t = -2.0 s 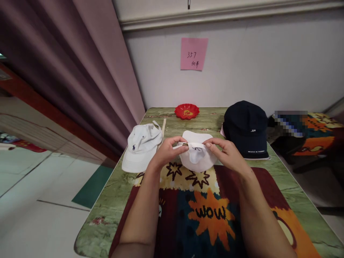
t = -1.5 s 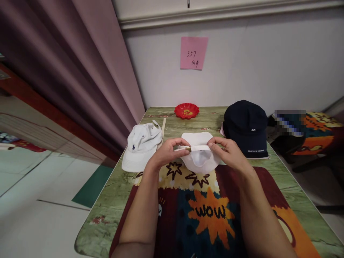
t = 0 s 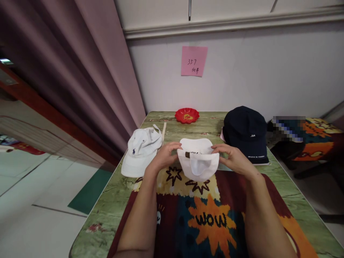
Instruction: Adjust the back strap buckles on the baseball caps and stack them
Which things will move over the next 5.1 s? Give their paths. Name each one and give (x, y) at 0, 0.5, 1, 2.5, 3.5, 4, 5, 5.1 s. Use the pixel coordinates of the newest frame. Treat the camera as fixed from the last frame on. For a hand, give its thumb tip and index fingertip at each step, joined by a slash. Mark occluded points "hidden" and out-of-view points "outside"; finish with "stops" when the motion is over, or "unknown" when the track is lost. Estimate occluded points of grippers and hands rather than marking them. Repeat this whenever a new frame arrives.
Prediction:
white cap with black GK logo: (198, 160) (203, 155) (184, 139) (253, 127) (248, 128) (250, 129) stops
white cap with navy polo logo: (141, 150) (141, 150) (141, 150) (141, 150) (141, 150) (146, 138) (206, 154) (208, 145)
left hand: (182, 156)/(186, 151) (175, 135)/(187, 135) (155, 132)/(160, 122) (179, 136)/(181, 137) (137, 146)/(138, 148) (143, 134)/(144, 136) (180, 134)/(186, 136) (180, 137)/(179, 133)
right hand: (215, 158)/(210, 154) (221, 139)/(217, 136) (213, 158)/(206, 146) (270, 143)/(275, 144) (251, 140)/(254, 134) (219, 141)/(217, 142) (226, 140)/(222, 133) (224, 141)/(226, 133)

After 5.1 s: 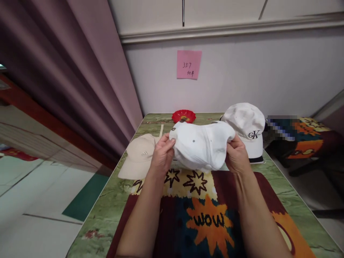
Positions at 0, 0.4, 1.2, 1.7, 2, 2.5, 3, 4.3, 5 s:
white cap with navy polo logo: (202, 145) (192, 153) (195, 156) (195, 158) (195, 158) (193, 157) stops
left hand: (176, 138)/(175, 135) (178, 150)/(183, 146) (190, 150)/(190, 143) (188, 147)/(188, 142) (183, 147)/(183, 144) (185, 149)/(182, 146) (187, 150)/(185, 147) (189, 151)/(188, 148) (190, 151)/(189, 148)
right hand: (219, 141)/(221, 134) (210, 151)/(208, 148) (203, 145)/(203, 148) (202, 147)/(200, 145) (205, 143)/(202, 143) (199, 148)/(199, 154) (197, 149)/(197, 154) (197, 151)/(198, 158) (196, 154)/(195, 157)

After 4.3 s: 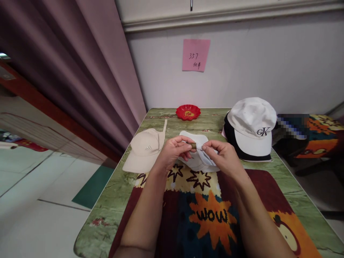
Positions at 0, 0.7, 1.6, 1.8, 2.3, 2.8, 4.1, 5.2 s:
left hand: (194, 146)/(193, 144) (195, 147)/(194, 144) (198, 151)/(197, 147) (196, 149)/(193, 145) (199, 151)/(196, 147) (196, 148)/(193, 142) (194, 151)/(191, 151) (180, 157)/(182, 153)
right hand: (202, 147)/(203, 154) (201, 149)/(200, 153) (200, 152)/(202, 157) (201, 150)/(203, 154) (202, 150)/(203, 154) (197, 152)/(196, 147) (204, 157)/(201, 151) (210, 152)/(206, 149)

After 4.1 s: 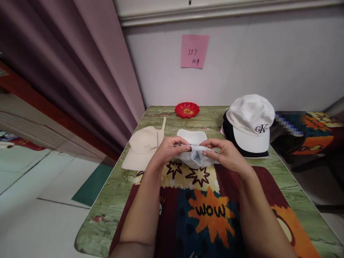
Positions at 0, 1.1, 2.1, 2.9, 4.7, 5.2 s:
white cap with navy polo logo: (196, 150) (196, 153) (206, 148) (226, 99) (256, 124) (256, 124)
beige baseball cap: (142, 147) (142, 147) (142, 147) (142, 147) hidden (175, 162)
left hand: (193, 148)/(190, 148) (179, 154)/(181, 150) (187, 138)/(189, 136) (187, 132)/(189, 133) unknown
right hand: (202, 153)/(200, 148) (209, 149)/(205, 146) (236, 127)/(229, 121) (252, 114)/(252, 103) (235, 148)/(256, 133) (193, 157)/(191, 160)

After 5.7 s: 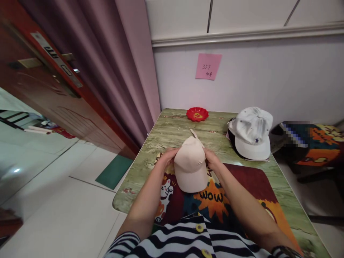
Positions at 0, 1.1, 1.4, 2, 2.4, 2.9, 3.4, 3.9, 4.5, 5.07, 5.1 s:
beige baseball cap: (190, 164) (204, 161) (207, 159) (206, 162) (205, 161) (203, 159) stops
right hand: (198, 145)/(198, 149) (209, 155)/(210, 159) (213, 145)/(213, 147) (202, 148)/(207, 153) (215, 141)/(211, 139) (206, 147)/(206, 154) (204, 151)/(205, 158) (206, 152)/(207, 155) (207, 150)/(206, 153) (208, 157)/(207, 160) (208, 157)/(207, 160)

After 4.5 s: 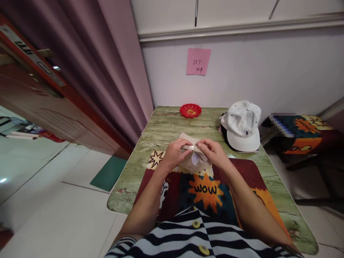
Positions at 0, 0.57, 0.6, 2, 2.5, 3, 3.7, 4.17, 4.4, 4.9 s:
beige baseball cap: (194, 154) (193, 153) (193, 153) (188, 154) (196, 162) (191, 146) (240, 125) (241, 124) stops
left hand: (191, 151)/(193, 147) (191, 148)/(190, 150) (191, 148)/(190, 151) (163, 131)/(174, 132) (173, 145)/(180, 143) (177, 146)/(178, 145) (186, 155)/(186, 155) stops
right hand: (198, 145)/(198, 149) (200, 152)/(199, 155) (200, 152)/(199, 155) (211, 142)/(202, 143) (221, 147)/(212, 140) (206, 151)/(200, 149) (254, 132)/(254, 131) unknown

